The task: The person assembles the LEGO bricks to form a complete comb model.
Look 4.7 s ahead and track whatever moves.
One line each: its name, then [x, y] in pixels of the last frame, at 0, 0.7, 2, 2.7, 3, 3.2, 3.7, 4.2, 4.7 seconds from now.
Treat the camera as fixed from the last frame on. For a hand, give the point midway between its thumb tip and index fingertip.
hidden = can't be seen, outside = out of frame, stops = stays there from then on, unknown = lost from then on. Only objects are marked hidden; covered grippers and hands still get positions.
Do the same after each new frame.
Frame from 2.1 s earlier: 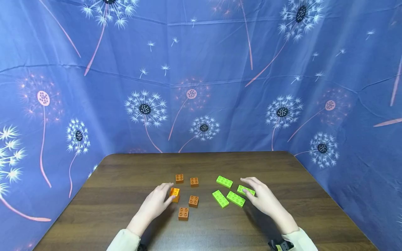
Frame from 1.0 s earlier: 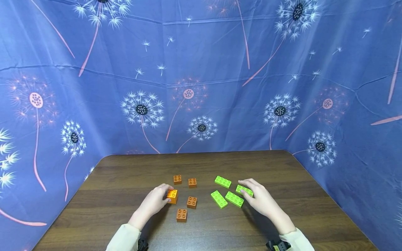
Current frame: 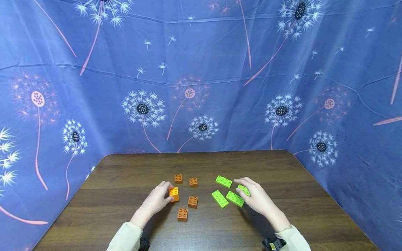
bright orange square brick: [174, 194] [190, 191] [209, 214] stops
left hand: [176, 196] [192, 194] [212, 218] [208, 219] [208, 219] [208, 219] [208, 219] [206, 209] [194, 199]
right hand: [239, 187] [238, 186] [226, 199] stops

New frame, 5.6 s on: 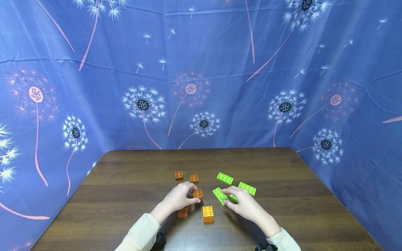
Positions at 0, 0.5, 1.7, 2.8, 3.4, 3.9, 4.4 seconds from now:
brown square brick: [198, 195] [206, 205] [206, 209] stops
left hand: [202, 199] [211, 207] [211, 212] stops
right hand: [226, 198] [217, 208] [211, 215] [213, 218] [213, 219] [212, 218] [222, 196]

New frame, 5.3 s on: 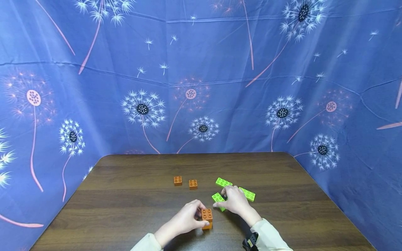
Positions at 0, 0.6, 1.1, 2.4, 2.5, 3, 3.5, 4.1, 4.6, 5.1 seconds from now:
lime green rectangular plate: [219, 201] [220, 200] [221, 195] [221, 191] [219, 193] [214, 203] [214, 208] [213, 210] stops
right hand: [222, 202] [224, 205] [224, 200] [223, 193] [222, 195] [216, 205] [217, 211] [216, 214] stops

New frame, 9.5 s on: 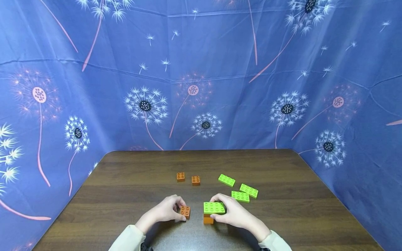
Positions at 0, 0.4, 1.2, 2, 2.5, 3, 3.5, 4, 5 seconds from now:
brown square brick: [185, 213] [186, 201] [198, 192] [208, 200] [209, 203] stops
left hand: [187, 216] [190, 205] [202, 195] [212, 202] [213, 206] [213, 207] [214, 207] stops

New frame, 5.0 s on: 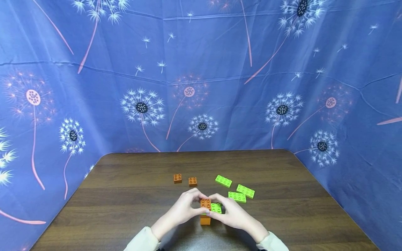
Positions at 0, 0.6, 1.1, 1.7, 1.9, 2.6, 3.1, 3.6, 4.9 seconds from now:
lime green rectangular plate: [237, 197] [237, 197] [237, 197] [237, 197] [237, 197] [237, 197] [237, 197] [236, 197] [225, 188]
right hand: [210, 209] [210, 211] [210, 212] [210, 214] [215, 211] [239, 197] [240, 198] [240, 200] [227, 189]

